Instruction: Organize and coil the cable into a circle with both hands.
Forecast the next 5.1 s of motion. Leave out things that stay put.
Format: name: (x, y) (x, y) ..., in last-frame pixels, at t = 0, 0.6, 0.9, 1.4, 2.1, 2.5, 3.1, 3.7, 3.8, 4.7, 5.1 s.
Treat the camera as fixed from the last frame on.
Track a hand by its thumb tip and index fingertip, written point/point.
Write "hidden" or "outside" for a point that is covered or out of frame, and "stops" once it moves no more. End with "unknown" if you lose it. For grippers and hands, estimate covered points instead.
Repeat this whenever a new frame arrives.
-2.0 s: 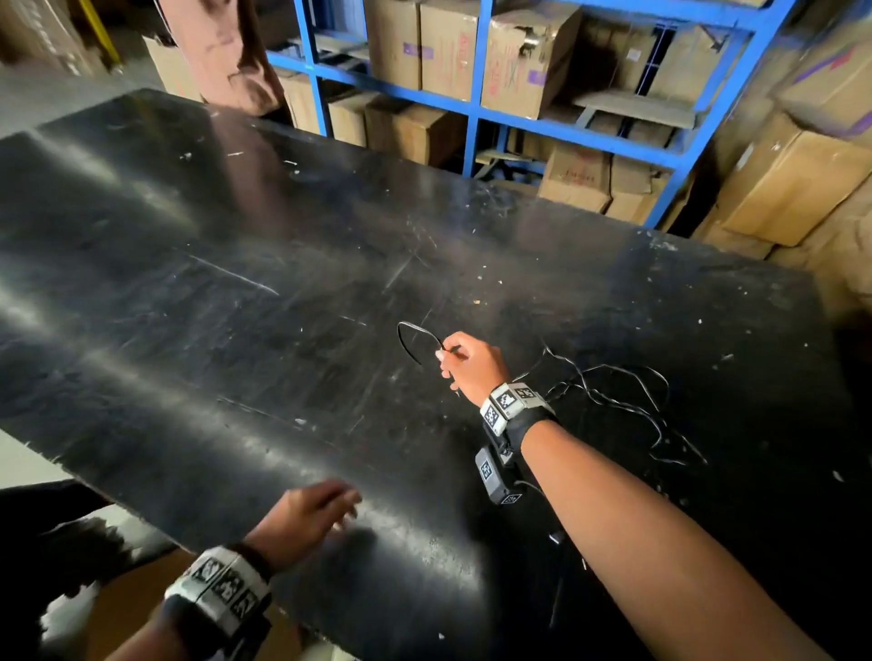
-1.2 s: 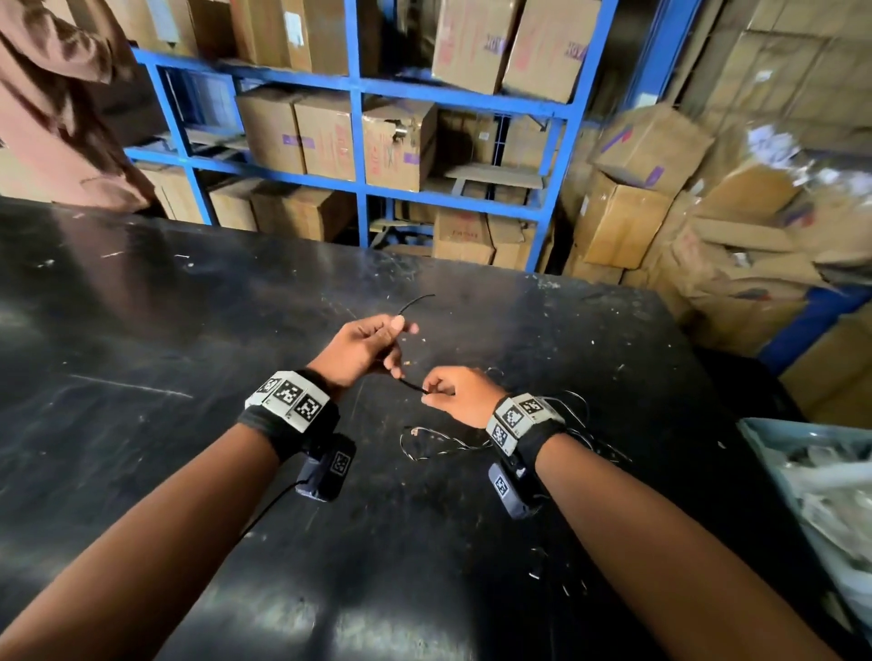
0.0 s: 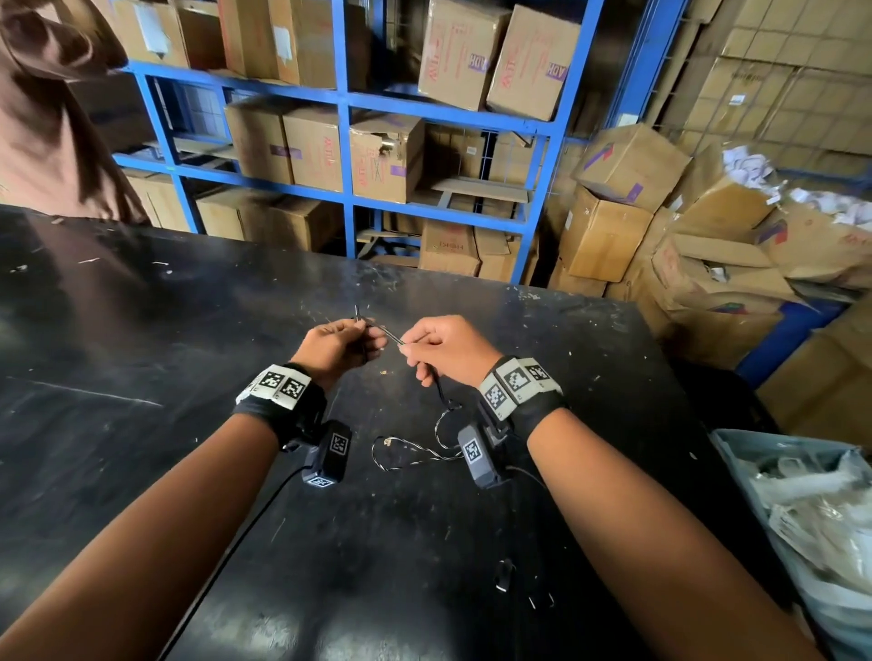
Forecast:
black cable: (436, 423) (427, 433) (431, 432) (420, 439) (439, 448) (426, 447) (415, 435) (465, 443) (465, 441) (406, 427) (429, 351)
left hand: (363, 326)/(375, 328) (356, 292)/(385, 297) (369, 311)/(388, 299) (356, 289)/(374, 310) (360, 330)/(378, 344) (361, 320)/(376, 331) (376, 296)/(396, 302) (387, 339)/(379, 359) (386, 344)/(383, 363) (356, 274)/(372, 280) (410, 315)/(418, 333)
right hand: (407, 350)/(406, 351) (399, 368)/(405, 392) (404, 378)/(405, 394) (394, 381)/(402, 418) (454, 347)/(458, 367) (393, 322)/(389, 325) (396, 381)/(388, 389) (444, 334)/(468, 351) (436, 322)/(461, 338) (382, 372)/(378, 389) (472, 358)/(476, 369)

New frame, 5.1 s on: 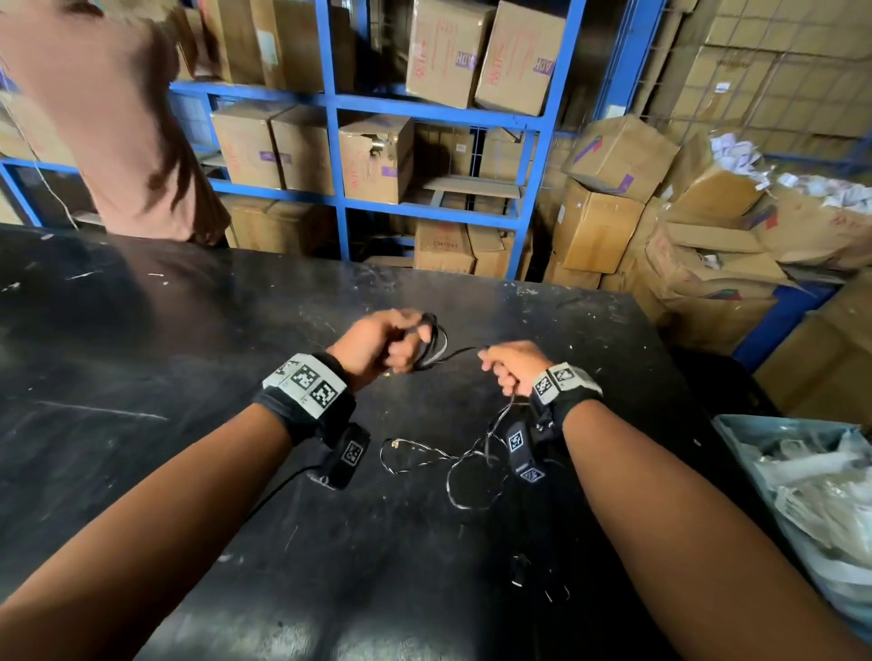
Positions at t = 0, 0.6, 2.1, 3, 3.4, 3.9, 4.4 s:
black cable: (436, 352) (469, 396) (412, 317) (419, 294) (431, 347) (379, 312) (408, 303)
left hand: (416, 317)/(426, 335) (410, 310)/(426, 315) (399, 297)/(415, 312) (389, 250)/(409, 259) (428, 337)/(436, 358) (365, 289)/(389, 289) (388, 272)/(416, 282)
right hand: (477, 356)/(483, 367) (438, 342)/(431, 342) (425, 324)/(428, 325) (459, 367)/(448, 376) (454, 298)/(477, 309) (401, 332)/(412, 337) (433, 365)/(440, 387)

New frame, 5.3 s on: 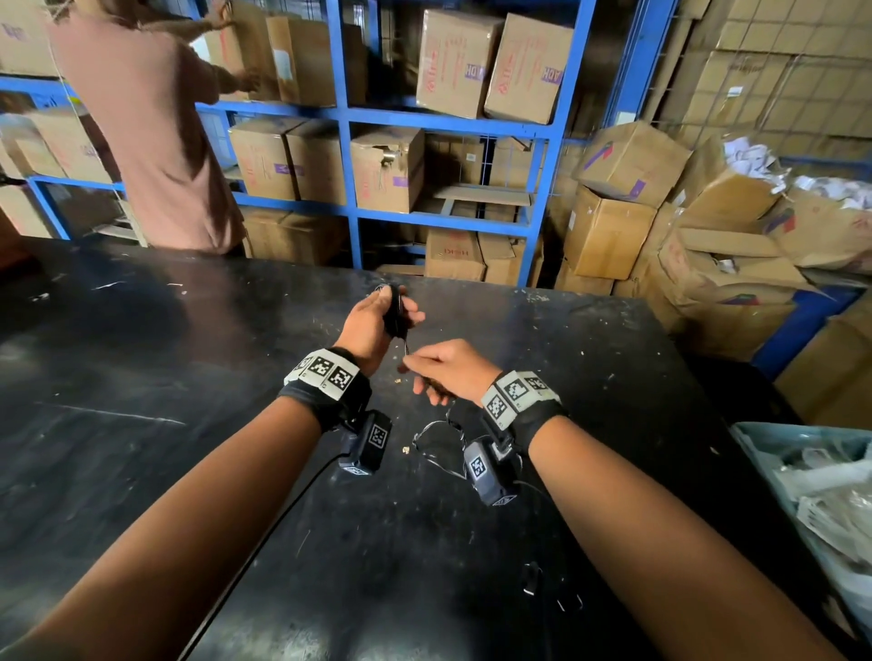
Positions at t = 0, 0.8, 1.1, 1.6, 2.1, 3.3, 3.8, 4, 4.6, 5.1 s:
black cable: (395, 315) (425, 331) (386, 297) (384, 298) (376, 304) (372, 285) (378, 290) (369, 289) (352, 278) (383, 286)
left hand: (385, 288)/(409, 292) (420, 332)/(427, 352) (388, 294)/(399, 321) (371, 270)/(393, 276) (363, 277)/(382, 280) (359, 255)/(380, 257) (367, 262)/(390, 267) (357, 260)/(381, 263) (338, 246)/(359, 250) (372, 261)/(395, 263)
right hand: (409, 357)/(402, 370) (456, 318)/(454, 317) (434, 338)/(431, 327) (420, 360)/(419, 362) (445, 340)/(458, 358) (465, 364)/(434, 360) (392, 391)/(388, 379) (393, 401)/(397, 402) (469, 441)/(483, 436) (399, 385)/(393, 372)

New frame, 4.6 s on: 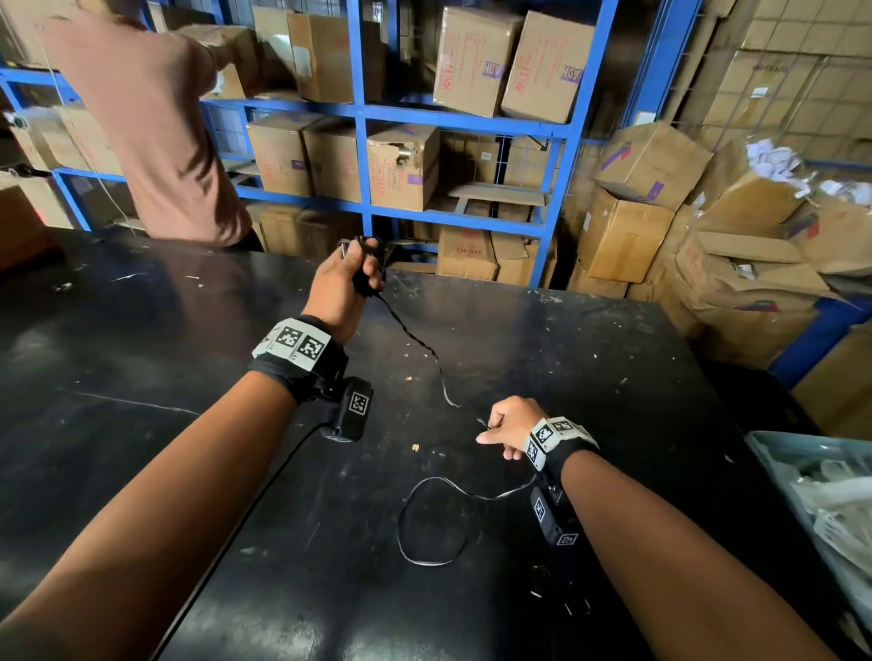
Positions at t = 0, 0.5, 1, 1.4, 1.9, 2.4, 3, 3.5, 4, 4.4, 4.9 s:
black cable: (368, 275) (398, 284) (391, 297) (429, 357) (392, 322) (421, 331) (408, 324) (416, 302) (435, 358) (412, 332) (409, 320)
left hand: (355, 243)/(376, 248) (388, 258)/(412, 261) (374, 268)/(398, 276) (422, 338)/(441, 363) (379, 302)/(404, 307) (407, 303)/(433, 320) (400, 314)/(414, 328) (397, 280)/(428, 282) (440, 334)/(451, 365) (406, 312)/(421, 331) (394, 292)/(422, 303)
right hand: (480, 441)/(494, 436) (412, 383)/(406, 370) (456, 377)/(461, 387) (486, 320)/(498, 319) (410, 349)/(412, 350) (461, 359)/(477, 380) (432, 335)/(437, 339) (427, 377)/(421, 393) (487, 335)/(511, 348) (446, 325)/(436, 330) (414, 366)/(412, 378)

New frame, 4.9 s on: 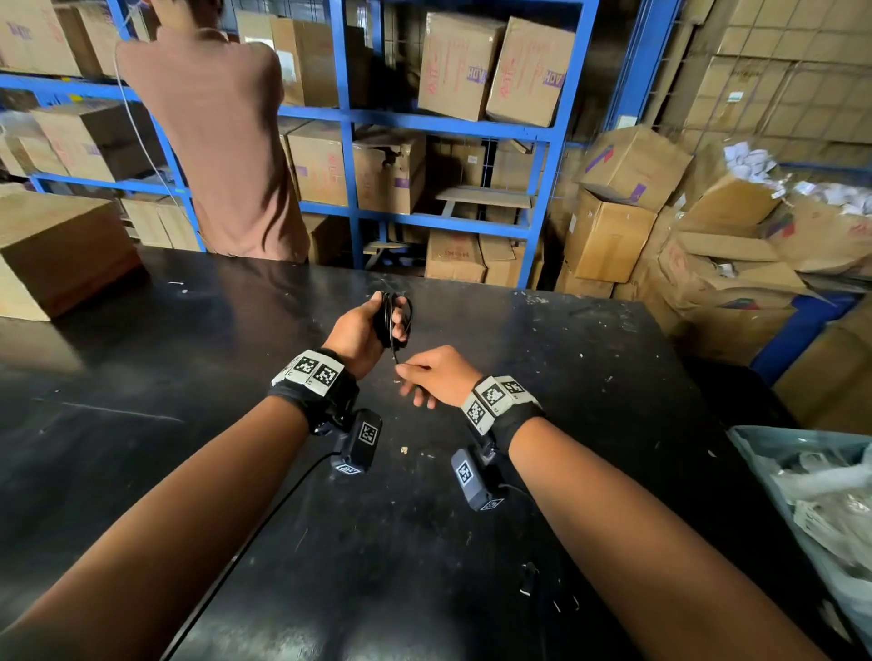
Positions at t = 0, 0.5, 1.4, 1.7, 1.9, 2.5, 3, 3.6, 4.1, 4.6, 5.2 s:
black cable: (394, 322) (412, 344) (389, 331) (381, 325) (384, 316) (397, 321) (401, 327) (393, 325) (390, 317) (401, 333) (393, 332)
left hand: (379, 294)/(406, 304) (399, 317)/(424, 336) (385, 315)/(399, 335) (376, 304)/(393, 313) (371, 294)/(398, 300) (391, 302)/(392, 310) (396, 308)/(396, 316) (379, 309)/(387, 316) (380, 306)/(389, 315) (391, 323)/(402, 332) (383, 313)/(390, 321)
right hand: (399, 368)/(398, 379) (452, 355)/(471, 369) (416, 341)/(410, 343) (393, 361)/(398, 365) (398, 368)/(400, 372) (426, 336)/(434, 339) (432, 329)/(430, 325) (425, 324)/(425, 329) (430, 325)/(428, 333) (426, 336)/(429, 334) (416, 322)/(421, 322)

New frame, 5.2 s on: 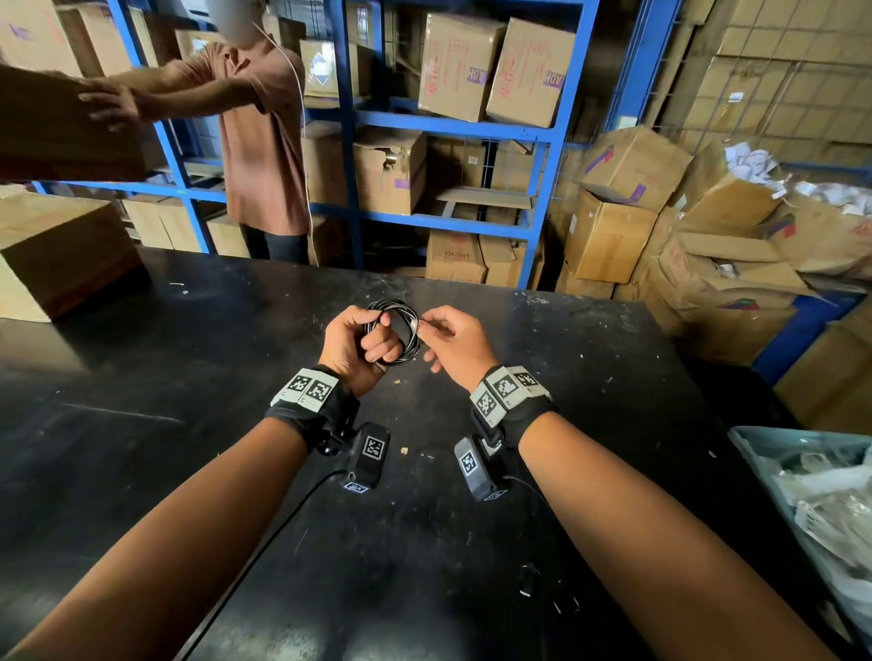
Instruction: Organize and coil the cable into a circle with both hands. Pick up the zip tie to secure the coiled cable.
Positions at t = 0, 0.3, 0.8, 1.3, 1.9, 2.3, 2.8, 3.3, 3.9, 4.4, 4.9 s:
black cable: (392, 333) (392, 331) (396, 339) (402, 340) (408, 337) (414, 338) (422, 343) (417, 345) (420, 358) (471, 429) (486, 479)
left hand: (383, 314)/(389, 322) (384, 312)/(387, 320) (385, 318)/(391, 327) (385, 321)/(398, 331) (389, 312)/(415, 323) (384, 305)/(396, 319) (401, 326)/(410, 316) (396, 330)/(407, 326) (404, 348)/(399, 328) (455, 411)/(454, 394) (474, 463)/(470, 446)
right hand: (416, 323)/(421, 323) (421, 327)/(421, 326) (423, 330)/(413, 322) (419, 324)/(416, 323) (432, 319)/(424, 314) (433, 322)/(426, 325) (442, 328)/(433, 333) (434, 333)/(433, 342) (441, 348)/(434, 342) (504, 421)/(499, 427) (527, 566)/(542, 579)

